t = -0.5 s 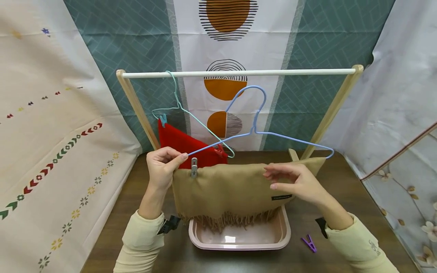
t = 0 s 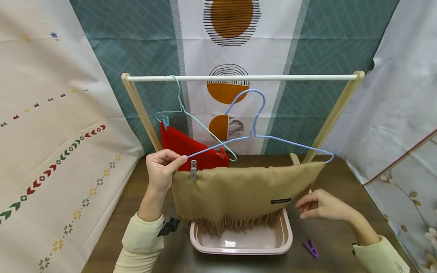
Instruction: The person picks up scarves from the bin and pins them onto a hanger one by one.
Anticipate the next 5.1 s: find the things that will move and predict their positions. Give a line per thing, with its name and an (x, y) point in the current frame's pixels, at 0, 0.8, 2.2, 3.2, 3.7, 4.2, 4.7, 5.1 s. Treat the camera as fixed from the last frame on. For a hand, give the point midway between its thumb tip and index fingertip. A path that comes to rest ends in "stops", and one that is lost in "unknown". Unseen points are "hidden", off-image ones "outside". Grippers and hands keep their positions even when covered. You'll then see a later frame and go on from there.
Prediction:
blue wire hanger: (253, 136) (252, 137) (253, 137) (254, 139) (254, 139) (255, 140) (255, 144) (257, 146)
purple clothespin: (311, 249) (311, 249) (314, 238) (316, 210) (326, 189) (325, 174) (313, 171) (317, 176)
right hand: (296, 213) (298, 240) (308, 240) (309, 213) (320, 193) (325, 174) (312, 171) (321, 163)

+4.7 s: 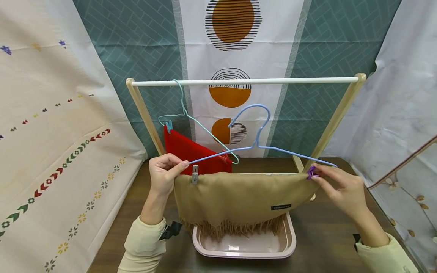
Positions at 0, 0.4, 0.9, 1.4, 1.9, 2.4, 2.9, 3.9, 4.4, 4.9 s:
blue wire hanger: (257, 147) (258, 148) (257, 149) (262, 148) (264, 148) (272, 146) (288, 135) hidden hidden hidden
tan fringed scarf: (243, 200) (245, 203) (244, 204) (248, 203) (251, 203) (255, 201) (265, 195) hidden hidden hidden
gray clothespin: (195, 174) (196, 176) (196, 175) (199, 172) (203, 170) (208, 167) (217, 157) hidden hidden hidden
purple clothespin: (312, 173) (314, 178) (315, 180) (321, 180) (325, 182) (331, 181) (348, 175) hidden hidden hidden
left hand: (183, 164) (185, 164) (185, 165) (184, 162) (152, 141) (137, 125) (143, 121) stops
right hand: (314, 174) (323, 165) (312, 165) (323, 165) (327, 166) (335, 165) (355, 157) unknown

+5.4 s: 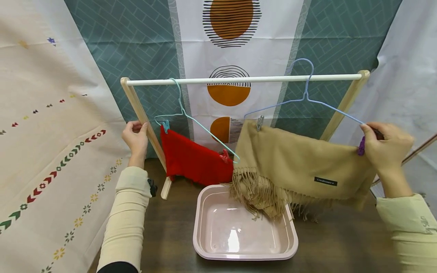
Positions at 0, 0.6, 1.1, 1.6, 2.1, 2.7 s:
blue wire hanger: (306, 99) (292, 111) (293, 110) (304, 105) (320, 108) (311, 110)
tan fringed scarf: (299, 167) (286, 170) (286, 171) (301, 166) (312, 172) (294, 168)
gray clothespin: (260, 123) (252, 129) (252, 128) (268, 123) (280, 124) (264, 123)
purple clothespin: (362, 146) (341, 154) (339, 156) (355, 156) (372, 157) (350, 161)
right hand: (366, 123) (342, 136) (342, 137) (361, 130) (377, 136) (356, 144)

